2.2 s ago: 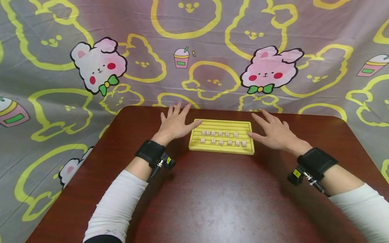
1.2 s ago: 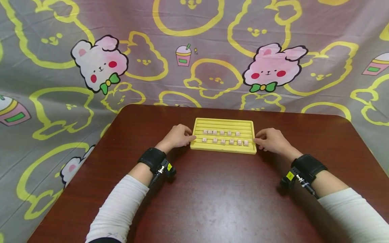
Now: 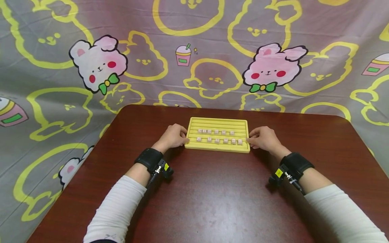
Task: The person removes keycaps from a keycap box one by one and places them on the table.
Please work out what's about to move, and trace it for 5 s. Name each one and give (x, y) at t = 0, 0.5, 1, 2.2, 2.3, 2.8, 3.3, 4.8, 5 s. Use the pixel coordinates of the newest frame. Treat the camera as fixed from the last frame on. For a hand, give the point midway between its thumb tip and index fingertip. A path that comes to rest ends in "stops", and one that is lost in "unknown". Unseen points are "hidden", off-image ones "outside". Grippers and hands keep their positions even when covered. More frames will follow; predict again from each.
small pale pink keycap: (199, 139) (199, 139) (199, 139) (199, 139) (199, 139) (196, 137) (196, 136) (195, 133) (194, 132)
left hand: (180, 136) (178, 135) (178, 135) (191, 134) (191, 135) (192, 137) (192, 137) (190, 135) (189, 135)

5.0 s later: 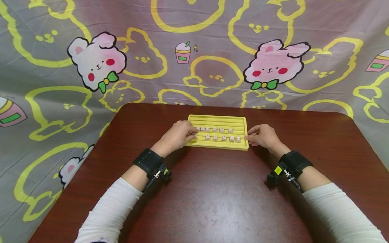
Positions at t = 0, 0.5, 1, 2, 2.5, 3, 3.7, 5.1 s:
small pale pink keycap: (194, 135) (187, 138) (182, 143) (171, 148) (170, 148) (170, 148) (170, 147) hidden
left hand: (189, 134) (182, 138) (177, 143) (167, 147) (166, 147) (165, 147) (165, 147) (178, 139)

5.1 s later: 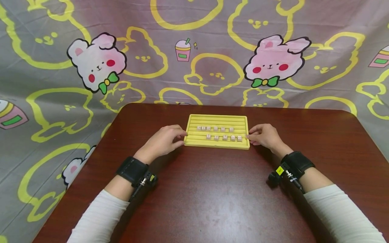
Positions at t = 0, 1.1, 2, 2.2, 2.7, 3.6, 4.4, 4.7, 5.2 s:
small pale pink keycap: (208, 136) (208, 136) (210, 136) (210, 136) (210, 136) (208, 135) (196, 135) (192, 137) (187, 141)
left hand: (179, 139) (201, 134) (205, 136) (204, 136) (203, 138) (198, 137) (190, 136) (186, 138) (181, 142)

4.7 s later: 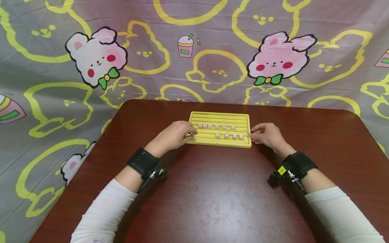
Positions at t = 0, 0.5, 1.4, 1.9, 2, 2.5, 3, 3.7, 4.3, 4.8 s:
small pale pink keycap: (193, 135) (188, 139) (181, 143) (179, 144) (179, 144) (178, 144) stops
left hand: (188, 136) (183, 139) (176, 144) (174, 145) (174, 145) (174, 145) (173, 146) (173, 145) (172, 144) (175, 140)

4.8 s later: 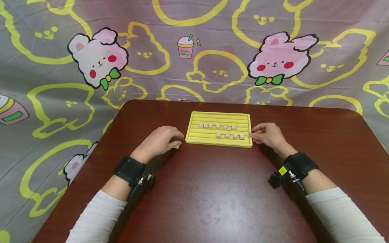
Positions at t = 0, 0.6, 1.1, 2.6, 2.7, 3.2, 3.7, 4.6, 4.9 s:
left hand: (175, 141) (187, 132) (200, 132) (211, 135) (212, 135) (210, 136) stops

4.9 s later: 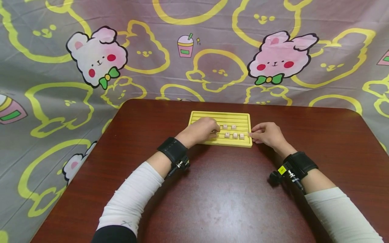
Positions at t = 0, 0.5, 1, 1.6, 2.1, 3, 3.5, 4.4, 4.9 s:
small pale pink keycap: (215, 133) (205, 133) (198, 133) (192, 139) (188, 142) (186, 144) stops
left hand: (207, 135) (198, 136) (191, 137) (185, 141) (181, 145) stops

